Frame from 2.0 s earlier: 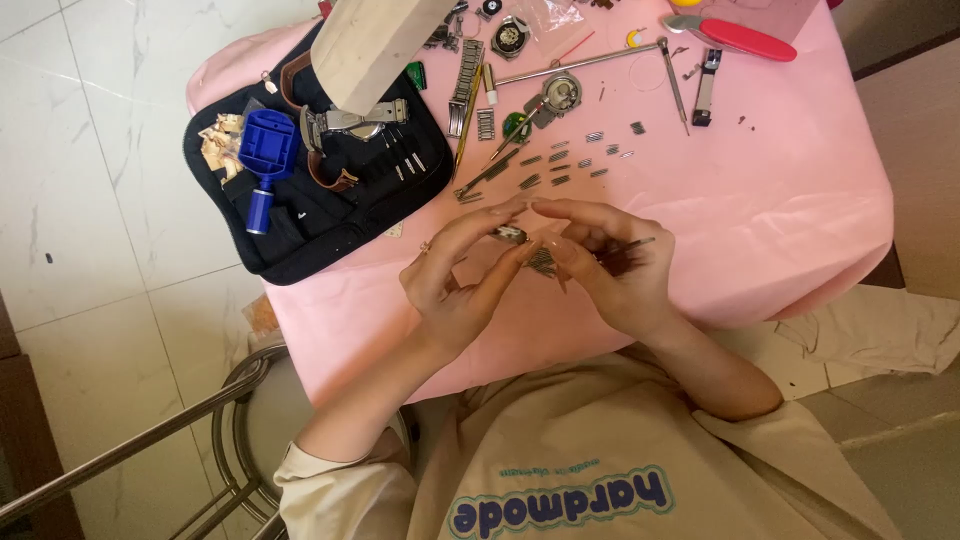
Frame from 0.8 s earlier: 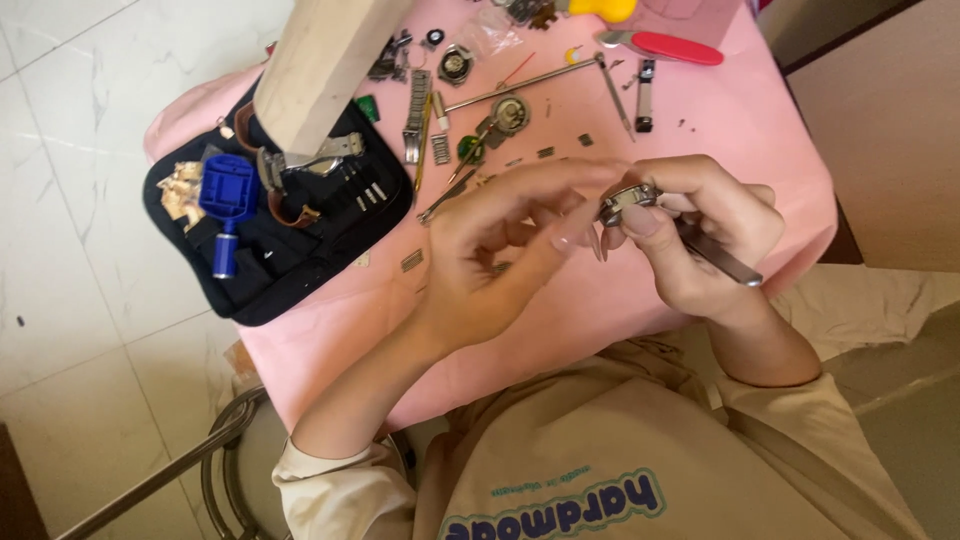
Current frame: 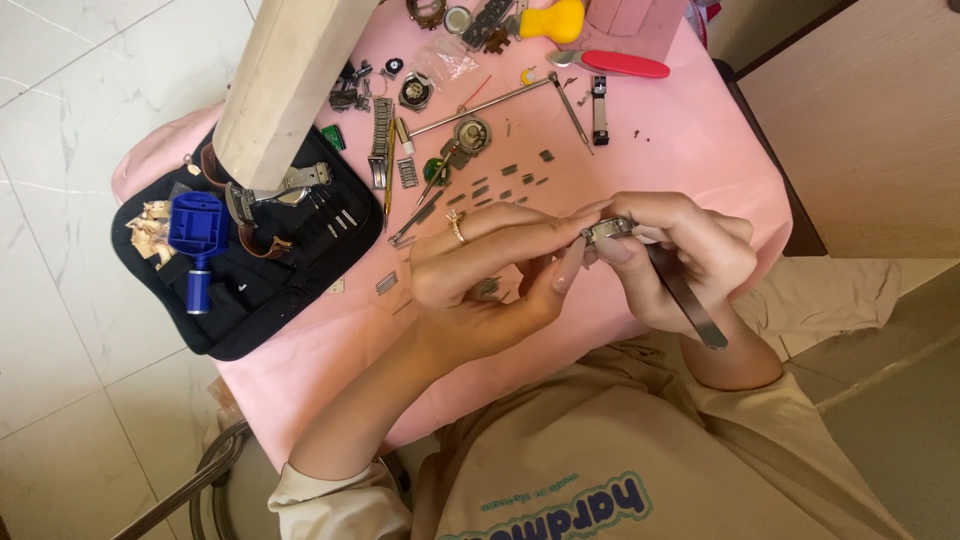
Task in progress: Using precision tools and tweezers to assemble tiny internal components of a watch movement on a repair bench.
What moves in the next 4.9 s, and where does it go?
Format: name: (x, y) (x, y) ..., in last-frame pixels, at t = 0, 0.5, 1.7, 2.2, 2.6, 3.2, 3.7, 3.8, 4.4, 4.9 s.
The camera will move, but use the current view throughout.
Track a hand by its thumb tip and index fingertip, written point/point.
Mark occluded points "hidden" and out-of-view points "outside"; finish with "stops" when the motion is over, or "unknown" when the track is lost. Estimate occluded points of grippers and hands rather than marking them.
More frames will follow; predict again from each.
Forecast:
silver watch case with white dial: (607, 231) (605, 232) (643, 207) (643, 209) (636, 201) (662, 184) (595, 218) (590, 218) (590, 216) (600, 210)
metal tweezers: (682, 294) (677, 307) (713, 273) (714, 255) (709, 241) (733, 212) (669, 234) (673, 235) (674, 242) (683, 239)
left hand: (572, 245)/(585, 215) (574, 240)/(576, 215) (611, 234)/(621, 198) (609, 218)/(623, 195) (599, 203)/(614, 190) (586, 200)/(594, 160) (590, 220)/(610, 185) (583, 226)/(595, 197) (579, 216)/(596, 183) (575, 209)/(601, 180)
right hand: (602, 234)/(609, 214) (611, 231)/(611, 216) (644, 196)/(635, 197) (636, 196)/(628, 204) (633, 191)/(623, 200) (660, 185)/(660, 185) (601, 225)/(598, 218) (607, 220)/(595, 214) (616, 215)/(597, 199) (617, 214)/(600, 197)

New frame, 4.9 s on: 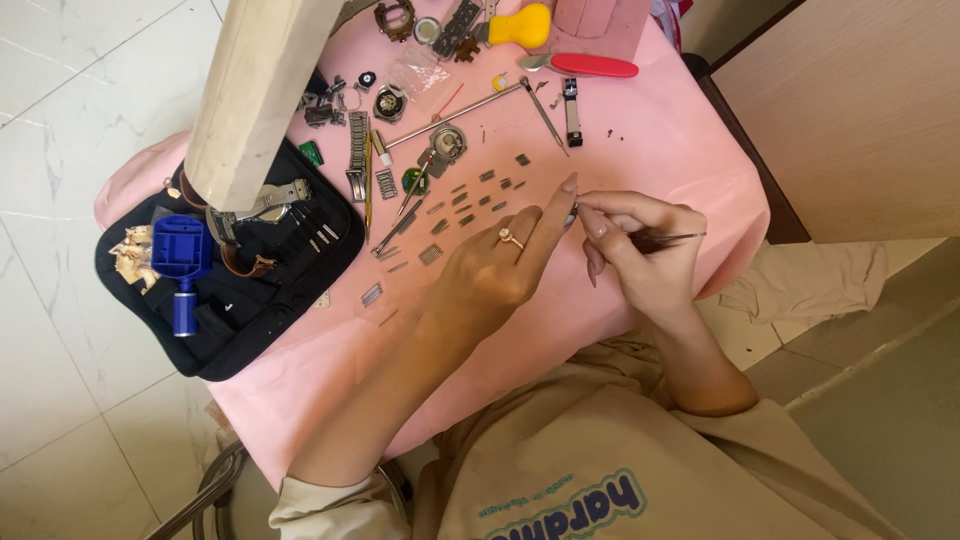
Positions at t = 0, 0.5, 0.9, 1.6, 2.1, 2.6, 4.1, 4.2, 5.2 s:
silver watch case with white dial: (571, 214) (571, 213) (550, 214) (546, 220) (558, 217) (562, 218) (561, 204) (562, 204) (571, 214)
metal tweezers: (655, 239) (647, 241) (641, 233) (637, 235) (646, 232) (656, 235) (661, 236) (662, 235) (673, 252)
left hand: (545, 215)/(569, 185) (549, 210)/(570, 180) (560, 226)/(570, 180) (559, 241)/(568, 177) (558, 233)/(564, 209) (559, 232)/(556, 231) (565, 218)/(570, 216) (566, 218)/(571, 216) (573, 219)/(587, 203)
right hand: (590, 217)/(572, 201) (586, 218)/(574, 199) (579, 211)/(568, 199) (572, 221)/(562, 209) (582, 209)/(573, 202) (587, 218)/(575, 204) (587, 201)/(578, 185) (587, 202)/(578, 185) (605, 209)/(596, 192)

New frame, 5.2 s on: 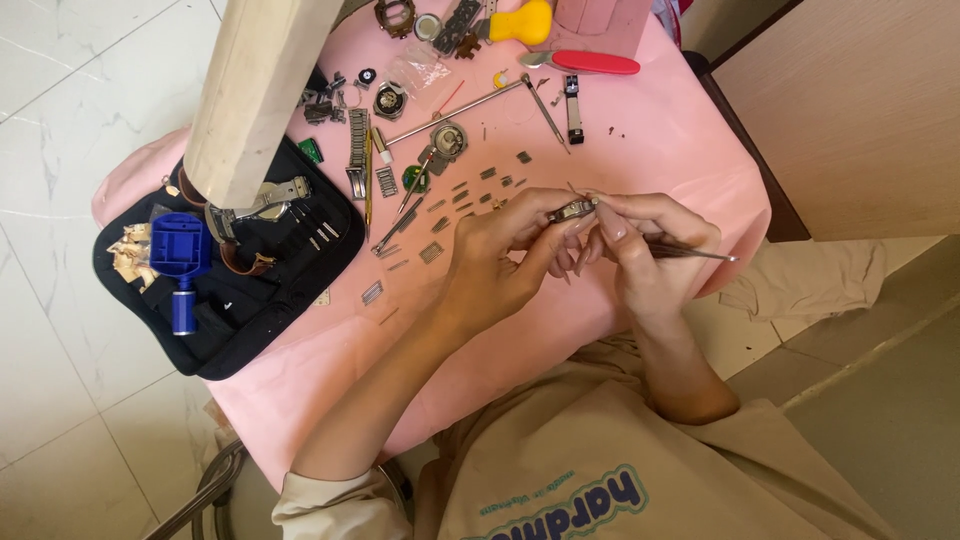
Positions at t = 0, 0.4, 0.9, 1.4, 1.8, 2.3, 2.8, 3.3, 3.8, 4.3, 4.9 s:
silver watch case with white dial: (571, 212) (572, 209) (573, 202) (571, 200) (574, 210) (569, 194) (558, 183) (559, 191) (563, 194) (557, 196) (559, 221)
metal tweezers: (674, 251) (672, 254) (667, 253) (674, 241) (676, 248) (672, 215) (671, 204) (664, 214) (644, 221) (633, 250) (635, 243)
left hand: (574, 217)/(587, 201) (573, 219)/(585, 204) (576, 215)/(588, 203) (576, 214)/(583, 202) (573, 223)/(585, 202) (573, 207)/(583, 184) (558, 193)/(567, 176) (555, 197)/(573, 180) (551, 190)/(574, 185) (541, 183)/(567, 196) (550, 201)/(563, 226)
right hand: (605, 207)/(596, 190) (600, 207)/(593, 194) (601, 201)/(595, 186) (604, 199)/(595, 184) (601, 205)/(596, 189) (610, 178)/(597, 165) (601, 182)/(586, 169) (586, 190)/(573, 169) (570, 204)/(561, 173) (565, 208)/(574, 187) (572, 209)/(574, 232)

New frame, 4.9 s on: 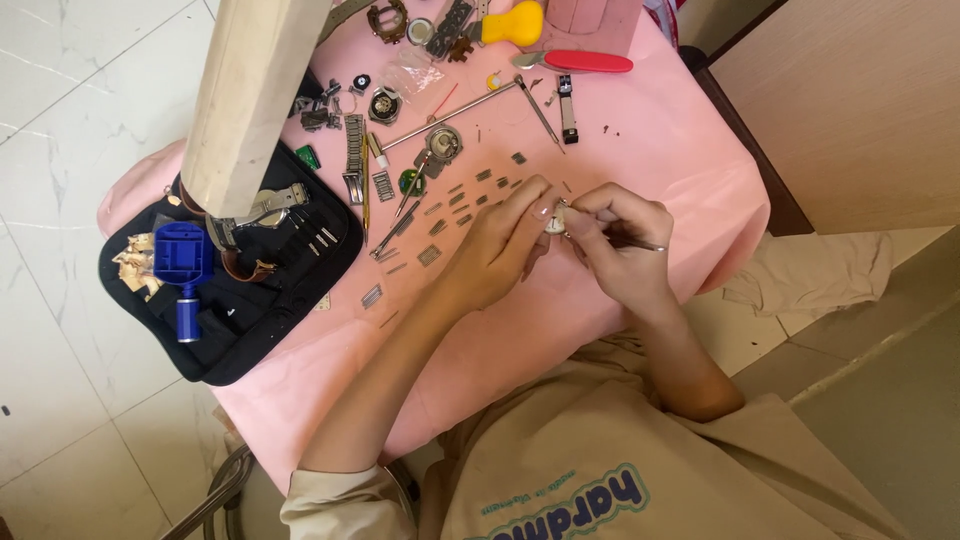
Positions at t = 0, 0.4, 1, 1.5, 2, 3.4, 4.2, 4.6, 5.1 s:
silver watch case with white dial: (554, 220) (555, 220) (533, 197) (528, 194) (531, 194) (540, 199) (543, 204) (521, 189) (583, 269)
metal tweezers: (630, 240) (644, 240) (666, 202) (640, 163) (647, 180) (615, 218) (613, 222) (617, 202) (619, 185)
left hand: (543, 200)/(558, 225) (540, 203)/(552, 232) (519, 191)/(533, 200) (513, 184)/(526, 198) (515, 186)/(530, 195) (526, 193)/(541, 192) (533, 195)/(542, 200) (509, 179)/(522, 190) (637, 336)/(625, 330)
right hand: (566, 208)/(569, 231) (602, 191)/(588, 213) (719, 157)/(629, 180) (653, 175)/(647, 112) (679, 172)/(644, 170) (589, 209)/(587, 213) (586, 211)/(582, 221) (599, 202)/(595, 202) (620, 189)/(622, 193)

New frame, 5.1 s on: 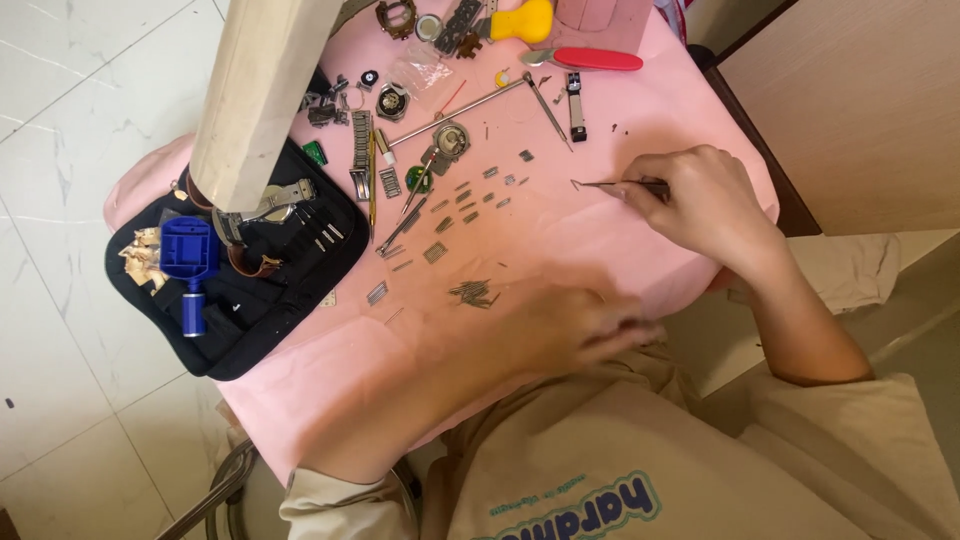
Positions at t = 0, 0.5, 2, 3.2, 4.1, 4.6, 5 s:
silver watch case with white dial: (590, 268) (638, 332) stops

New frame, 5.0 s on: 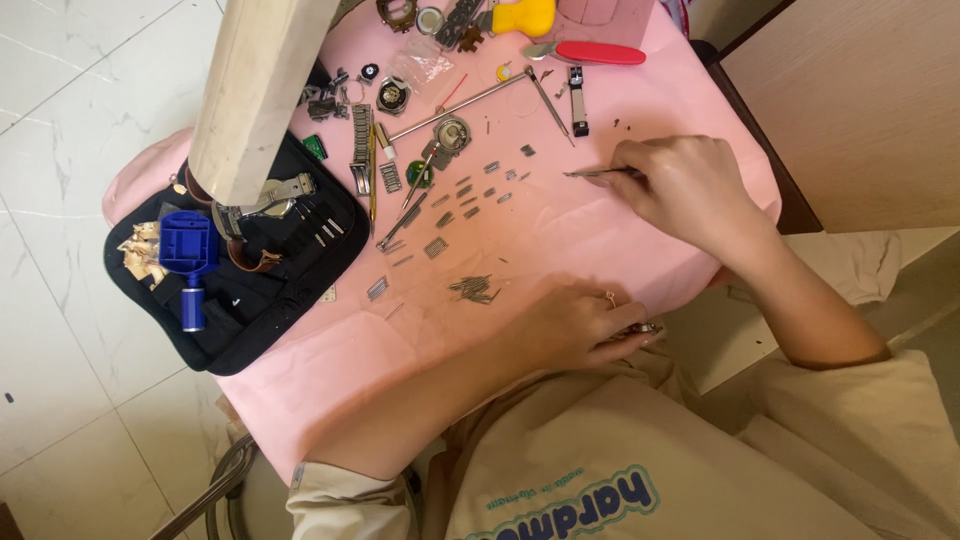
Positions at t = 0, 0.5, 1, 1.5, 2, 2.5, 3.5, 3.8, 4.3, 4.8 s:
metal tweezers: (615, 172) (603, 150) (613, 161) (613, 155) (614, 152) (611, 150) (614, 149) (597, 153) (528, 143) (576, 85)
tiny metal spring bar: (573, 177) (573, 177) (568, 174) (574, 165) (571, 162) (568, 161) stops
right hand: (613, 180)/(622, 176) (590, 150)/(576, 154) (616, 159)/(628, 161) (609, 155)/(630, 155) (608, 151)/(622, 153) (604, 150)/(627, 151) (607, 153)/(633, 151) (595, 152)/(613, 155) (523, 141)/(551, 142) (567, 85)/(572, 73)

